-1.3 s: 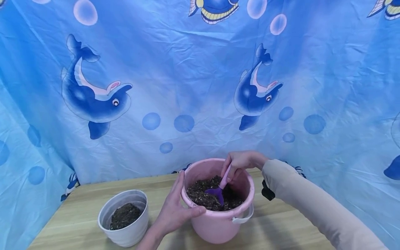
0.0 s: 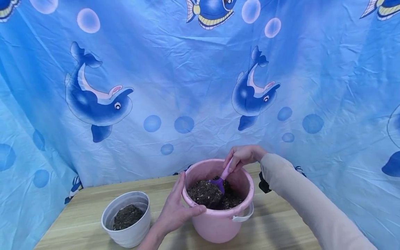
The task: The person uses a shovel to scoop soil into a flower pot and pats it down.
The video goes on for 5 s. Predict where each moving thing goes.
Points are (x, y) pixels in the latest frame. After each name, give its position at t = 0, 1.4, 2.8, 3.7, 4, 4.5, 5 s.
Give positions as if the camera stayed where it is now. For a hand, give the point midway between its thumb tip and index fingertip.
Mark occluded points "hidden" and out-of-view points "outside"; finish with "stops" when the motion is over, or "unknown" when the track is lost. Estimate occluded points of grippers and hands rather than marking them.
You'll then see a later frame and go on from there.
purple shovel with pink handle: (222, 178) (226, 162) (223, 169) (223, 180) (223, 178) (219, 177) (205, 173)
right hand: (224, 172) (229, 156) (232, 167) (232, 179) (233, 177) (229, 175) (214, 171)

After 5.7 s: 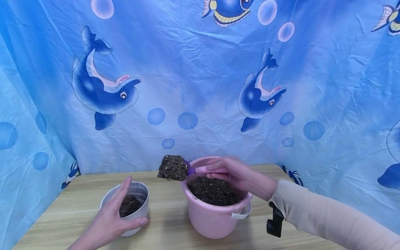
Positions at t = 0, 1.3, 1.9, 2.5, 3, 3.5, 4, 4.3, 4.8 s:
purple shovel with pink handle: (193, 170) (162, 178) (152, 180) (148, 181) (148, 184) (148, 185) (149, 186) (149, 186) (153, 185)
right hand: (196, 168) (168, 175) (158, 176) (152, 176) (150, 179) (148, 182) (147, 185) (148, 187) (155, 187)

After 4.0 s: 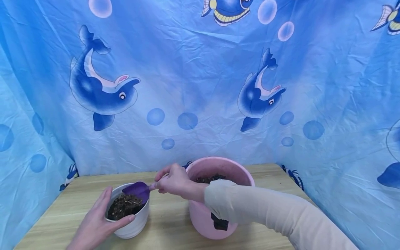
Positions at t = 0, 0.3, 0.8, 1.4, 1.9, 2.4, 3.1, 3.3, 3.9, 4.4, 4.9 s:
purple shovel with pink handle: (149, 188) (150, 188) (154, 186) (169, 185) (188, 177) (205, 166) (228, 165) (233, 167) (240, 170) (244, 172) (242, 173)
left hand: (114, 201) (114, 200) (115, 201) (115, 200) (117, 200) (130, 196) (157, 188) (167, 188) (188, 185) (191, 186) (191, 186)
right hand: (148, 187) (149, 189) (156, 189) (171, 185) (192, 180) (211, 169) (235, 169) (239, 172) (238, 174) (245, 172) (244, 170)

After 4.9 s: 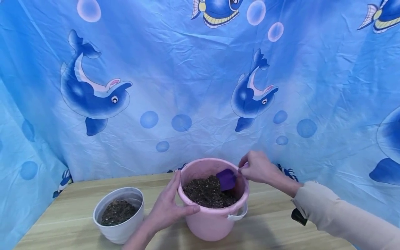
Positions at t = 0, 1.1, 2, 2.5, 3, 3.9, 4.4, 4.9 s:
purple shovel with pink handle: (235, 174) (231, 174) (231, 173) (223, 175) (215, 178) (217, 188) (216, 188) (212, 187)
right hand: (237, 171) (232, 171) (229, 173) (222, 177) (215, 180) (221, 181) (218, 180) (215, 182)

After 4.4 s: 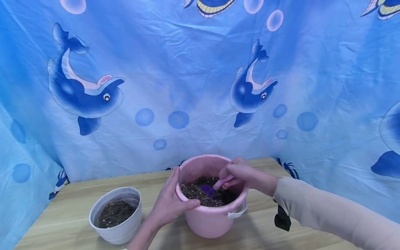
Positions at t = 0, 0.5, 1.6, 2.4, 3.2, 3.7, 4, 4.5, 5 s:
purple shovel with pink handle: (214, 187) (210, 187) (213, 184) (219, 179) (223, 171) (223, 170) (217, 170) (203, 169) (188, 168)
left hand: (185, 184) (183, 186) (184, 185) (184, 185) (183, 185) (179, 186) (174, 188) (159, 191) (141, 193)
right hand: (216, 180) (213, 181) (217, 181) (225, 178) (232, 169) (231, 168) (225, 168) (212, 165) (195, 164)

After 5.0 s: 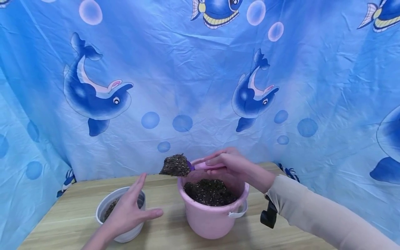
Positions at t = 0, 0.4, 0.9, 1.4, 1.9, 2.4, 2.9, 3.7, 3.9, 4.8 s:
purple shovel with pink handle: (193, 167) (179, 170) (162, 176) (147, 180) (139, 189) (142, 194) (144, 193) (142, 188) (141, 188) (158, 180)
left hand: (149, 190) (138, 193) (117, 200) (109, 203) (108, 208) stops
right hand: (199, 164) (186, 167) (169, 171) (153, 176) (142, 185) (142, 192) (142, 192) (146, 185) (140, 190) (160, 185)

